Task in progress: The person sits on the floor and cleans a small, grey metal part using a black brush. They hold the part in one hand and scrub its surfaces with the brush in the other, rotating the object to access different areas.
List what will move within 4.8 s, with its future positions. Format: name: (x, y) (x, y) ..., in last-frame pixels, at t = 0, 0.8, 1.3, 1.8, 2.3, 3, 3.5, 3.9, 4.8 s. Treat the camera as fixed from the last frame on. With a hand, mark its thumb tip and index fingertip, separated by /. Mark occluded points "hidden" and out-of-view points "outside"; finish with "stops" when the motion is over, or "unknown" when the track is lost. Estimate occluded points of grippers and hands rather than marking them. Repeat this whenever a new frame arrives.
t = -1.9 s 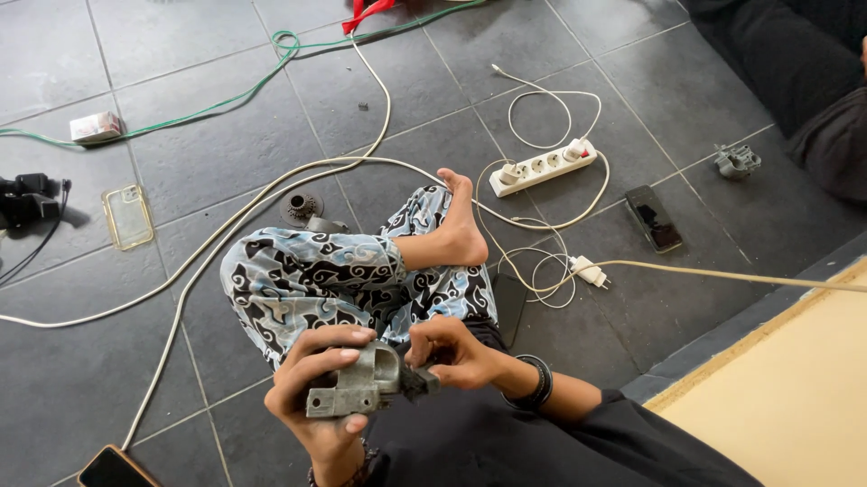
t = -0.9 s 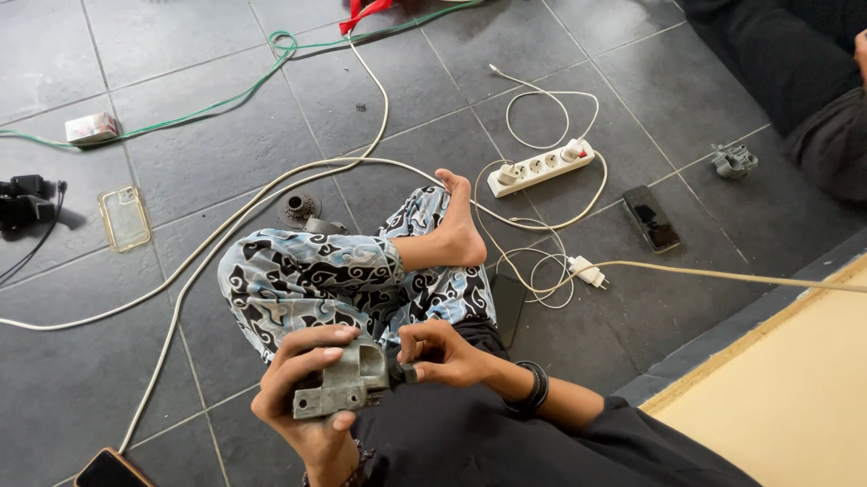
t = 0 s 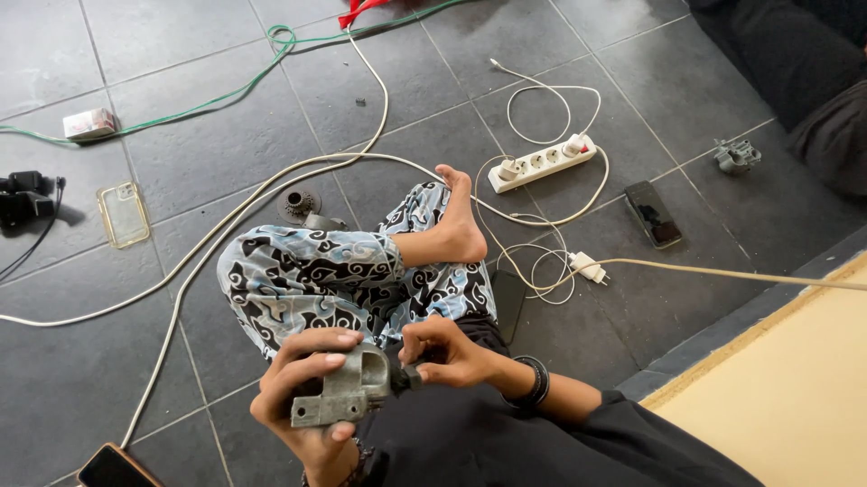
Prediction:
black brush: (408, 373) (408, 383) (411, 359) (450, 321) (441, 343) (450, 332) (441, 356) (422, 372) (410, 371)
left hand: (348, 426)/(343, 359) (345, 424)/(339, 359) (349, 423)/(341, 355) (383, 422)/(362, 351) (362, 421)/(353, 345) (365, 426)/(355, 349) (362, 430)/(356, 354) (355, 431)/(353, 364) (343, 445)/(335, 375)
right hand: (421, 376)/(418, 363) (420, 386)/(420, 372) (424, 364)/(399, 340) (441, 333)/(447, 338) (443, 352)/(444, 351) (441, 340)/(450, 335) (440, 364)/(442, 352) (434, 377)/(420, 367) (423, 376)/(419, 365)

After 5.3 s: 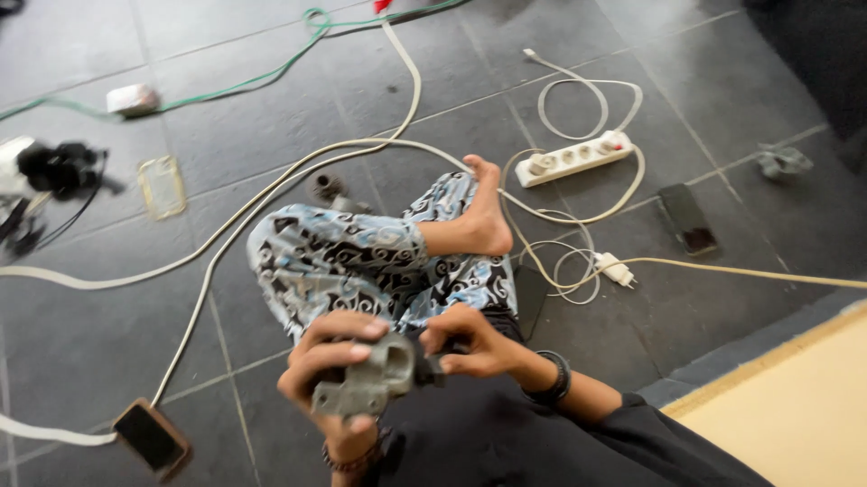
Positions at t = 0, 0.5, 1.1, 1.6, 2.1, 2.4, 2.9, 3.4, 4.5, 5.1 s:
grey metal housing part: (368, 377) (366, 353) (374, 282) (416, 266) (401, 260) (408, 266) (401, 268) (381, 280) (389, 281) (387, 284)
black brush: (433, 365) (452, 336) (463, 294) (481, 278) (473, 278) (476, 261) (470, 286) (453, 310) (454, 285) (458, 300)
left hand: (363, 425)/(369, 354) (307, 351)/(345, 304) (326, 263)/(353, 229) (381, 242)/(409, 210) (363, 255)/(366, 196) (375, 271)/(368, 195) (375, 272)/(362, 204) (353, 287)/(345, 221) (382, 296)/(354, 230) (380, 302)/(356, 233)
right hand: (447, 368)/(422, 327) (455, 342)/(455, 337) (469, 303)/(459, 307) (490, 275)/(474, 286) (487, 286)/(479, 262) (481, 280)/(488, 242) (468, 308)/(472, 280) (455, 324)/(453, 300) (453, 290)/(447, 275) (464, 303)/(452, 295)

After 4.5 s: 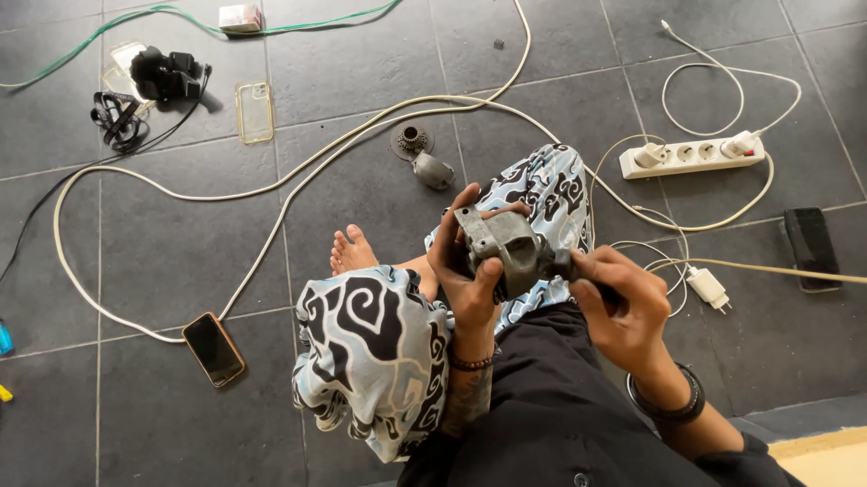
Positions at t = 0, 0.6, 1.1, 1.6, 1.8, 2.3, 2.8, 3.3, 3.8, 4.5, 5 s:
grey metal housing part: (507, 252) (504, 255) (520, 263) (524, 270) (517, 265) (501, 245) (490, 248) (486, 250) (488, 256) stops
black brush: (573, 271) (571, 287) (607, 257) (615, 245) (610, 252) (579, 258) (571, 259) (556, 281) (563, 273) (554, 286) (559, 285)
left hand: (501, 266)/(475, 189) (498, 272)/(476, 193) (518, 280)/(504, 199) (510, 285)/(508, 204) (506, 287)/(493, 199) (454, 234)/(472, 184) (447, 247)/(448, 190) (452, 256)/(439, 197) (488, 275)/(446, 220) (513, 282)/(468, 224) (504, 277)/(469, 220)
right hand: (571, 276)/(568, 258) (577, 292)/(565, 281) (586, 313)/(599, 269) (589, 302)/(602, 256) (574, 307)/(592, 264) (541, 311)/(568, 272) (536, 301)/(561, 269) (513, 324)/(545, 291) (536, 305)/(560, 275) (555, 294)/(568, 286) (561, 285)/(574, 287)

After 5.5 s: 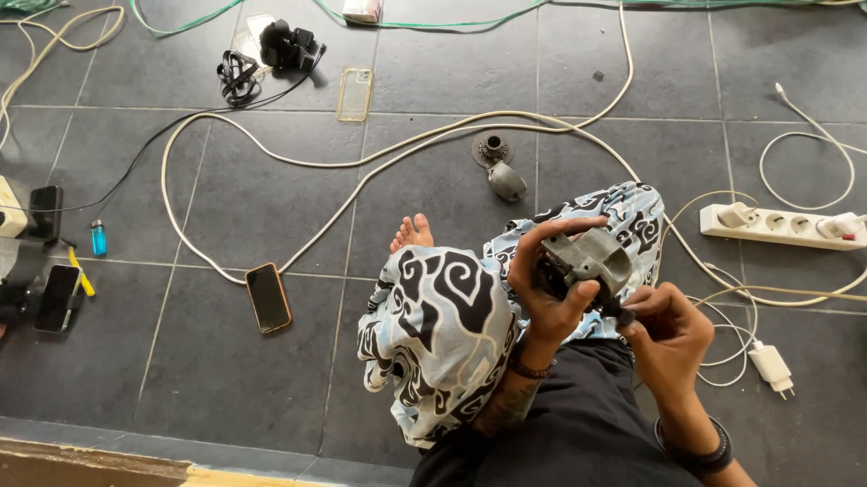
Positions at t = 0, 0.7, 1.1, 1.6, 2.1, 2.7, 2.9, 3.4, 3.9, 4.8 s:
grey metal housing part: (587, 266) (605, 282) (611, 286) (609, 279) (603, 276) (574, 253) (581, 257) (575, 261) (584, 276) (606, 298)
black brush: (620, 314) (671, 295) (676, 300) (668, 307) (652, 307) (633, 307) (634, 306) (648, 293) (635, 333) (685, 313)
left hand: (592, 285)/(569, 225) (592, 287)/(594, 221) (588, 274)/(613, 214) (584, 266)/(613, 206) (569, 248)/(596, 209) (536, 240)/(548, 187) (549, 242)/(559, 185) (539, 253)/(555, 188) (551, 294)/(569, 202) (596, 326)/(595, 224)
right hand: (622, 313)/(636, 320) (676, 296)/(682, 309) (683, 306)/(689, 313) (674, 309)/(683, 319) (654, 306)/(674, 317) (608, 316)/(625, 299) (614, 333)/(629, 290) (630, 313)/(648, 287) (624, 359)/(635, 322) (682, 318)/(688, 293)

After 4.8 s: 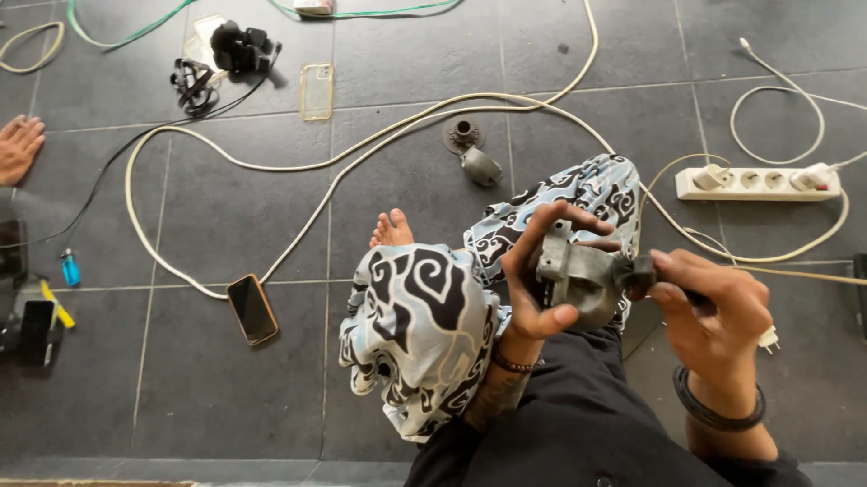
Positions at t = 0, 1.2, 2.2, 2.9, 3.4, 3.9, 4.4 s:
grey metal housing part: (578, 279) (564, 237) (548, 281) (681, 253) (587, 263) (582, 291) (557, 265)
black brush: (660, 284) (606, 296) (642, 301) (771, 311) (697, 244) (702, 195) (616, 133)
left hand: (570, 307)/(562, 204) (541, 239)/(539, 158) (526, 315)/(548, 189) (669, 306)/(707, 181) (604, 308)/(592, 177) (601, 340)/(595, 228) (587, 314)/(550, 187)
right hand: (657, 289)/(661, 263) (596, 305)/(599, 282) (683, 306)/(623, 291) (799, 346)/(760, 303) (618, 337)/(644, 283) (608, 321)/(637, 268) (587, 149)/(595, 136)

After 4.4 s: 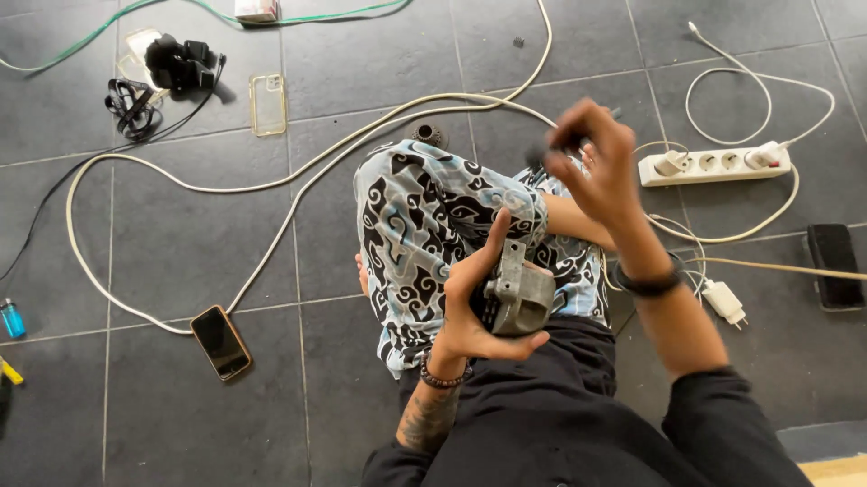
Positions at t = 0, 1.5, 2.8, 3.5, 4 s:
grey metal housing part: (519, 291) (484, 275) (467, 283) (466, 270) (477, 246)
black brush: (569, 142) (565, 301) (548, 303) (531, 313) (533, 286)
left hand: (553, 338)/(504, 211) (496, 311)/(455, 188) (473, 314)/(445, 201) (448, 269)/(444, 194) (438, 231)/(445, 186)
right hand: (541, 161)/(550, 144) (538, 299)/(556, 296) (533, 303)/(548, 299) (517, 323)/(532, 314) (481, 322)/(524, 235)

